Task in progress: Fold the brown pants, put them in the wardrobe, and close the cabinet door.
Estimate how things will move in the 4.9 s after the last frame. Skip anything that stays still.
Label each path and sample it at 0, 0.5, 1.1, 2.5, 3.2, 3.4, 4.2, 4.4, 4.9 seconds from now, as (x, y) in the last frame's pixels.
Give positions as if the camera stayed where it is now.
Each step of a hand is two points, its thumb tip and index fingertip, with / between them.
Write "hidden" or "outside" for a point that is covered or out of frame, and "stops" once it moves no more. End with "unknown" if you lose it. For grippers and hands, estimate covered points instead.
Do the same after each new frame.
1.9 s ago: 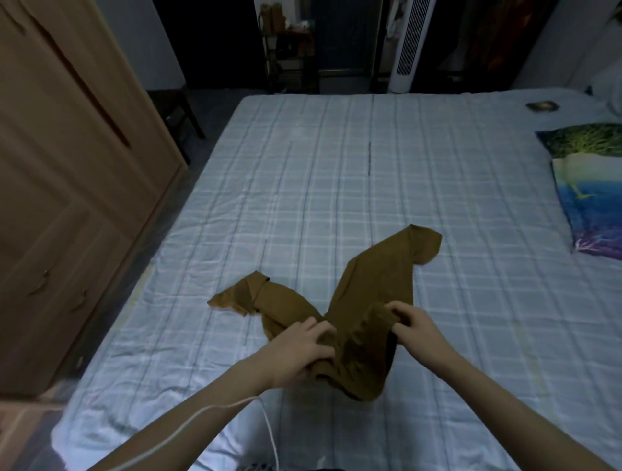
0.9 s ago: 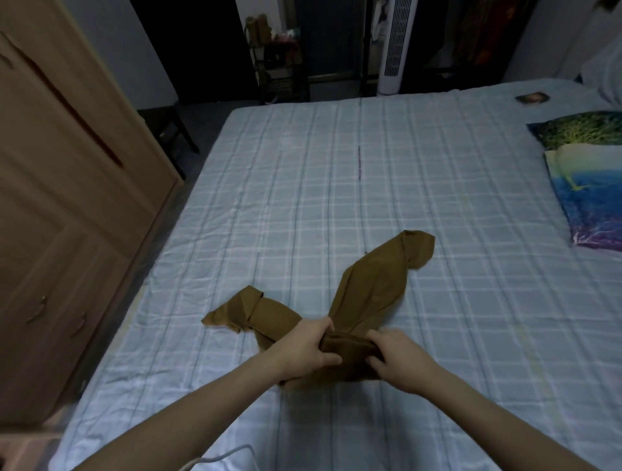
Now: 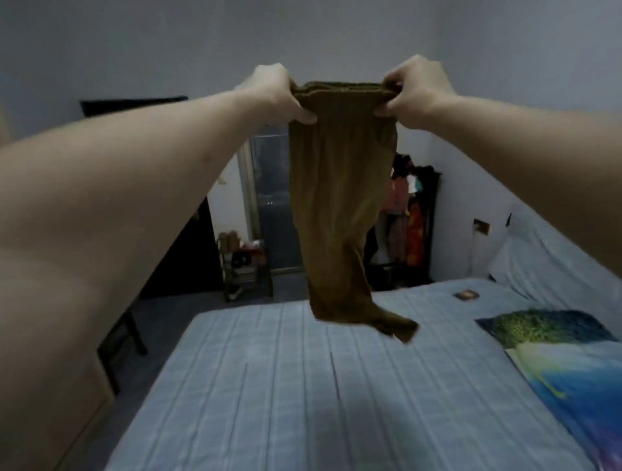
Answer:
brown pants: (340, 204) (336, 265) hidden outside outside outside outside outside outside
left hand: (320, 116)/(297, 106) (309, 171)/(288, 162) unknown
right hand: (377, 110)/(377, 99) (409, 163)/(398, 144) unknown

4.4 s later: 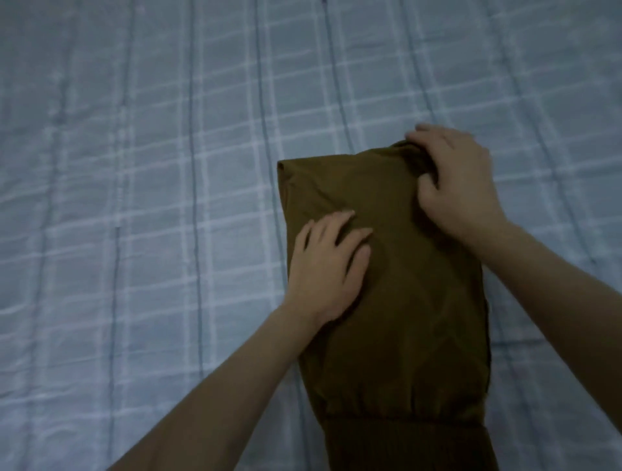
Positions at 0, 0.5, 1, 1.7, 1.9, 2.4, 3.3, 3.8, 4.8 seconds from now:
brown pants: (394, 301) (395, 341) (418, 430) (388, 400) (399, 403) (403, 442) hidden hidden hidden
left hand: (364, 245)/(366, 224) (315, 230)/(317, 222) outside/(395, 430) (349, 345)/(341, 298) (346, 361)/(340, 311) (318, 456)/(295, 453) unknown
right hand: (423, 176)/(412, 133) (470, 230)/(462, 199) (502, 467)/(470, 408) (413, 373)/(411, 314) (420, 361)/(409, 300) (507, 413)/(525, 425) unknown

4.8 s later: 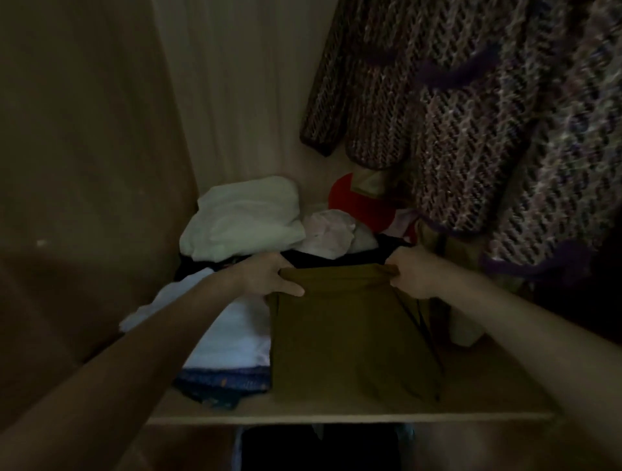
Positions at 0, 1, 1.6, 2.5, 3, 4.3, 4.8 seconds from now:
left hand: (306, 294)/(305, 294) (346, 321)/(339, 301) (339, 429)/(323, 376) unknown
right hand: (392, 277)/(393, 286) (355, 314)/(362, 298) (368, 383)/(375, 336) outside unknown

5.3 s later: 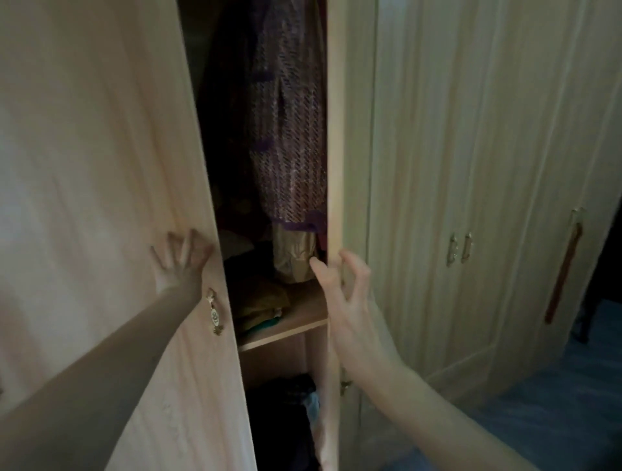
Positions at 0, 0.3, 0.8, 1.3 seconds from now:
wooden wardrobe door: (102, 223) (87, 195) (88, 227) (93, 233)
wooden wardrobe door: (338, 223) (304, 186) (303, 200) (302, 206)
left hand: (188, 280)/(211, 245) (182, 307)/(197, 255) (190, 308)/(196, 249) (194, 304)/(196, 253)
right hand: (331, 303)/(320, 252) (279, 282)/(253, 230) (255, 281)/(239, 233) (257, 277)/(243, 238)

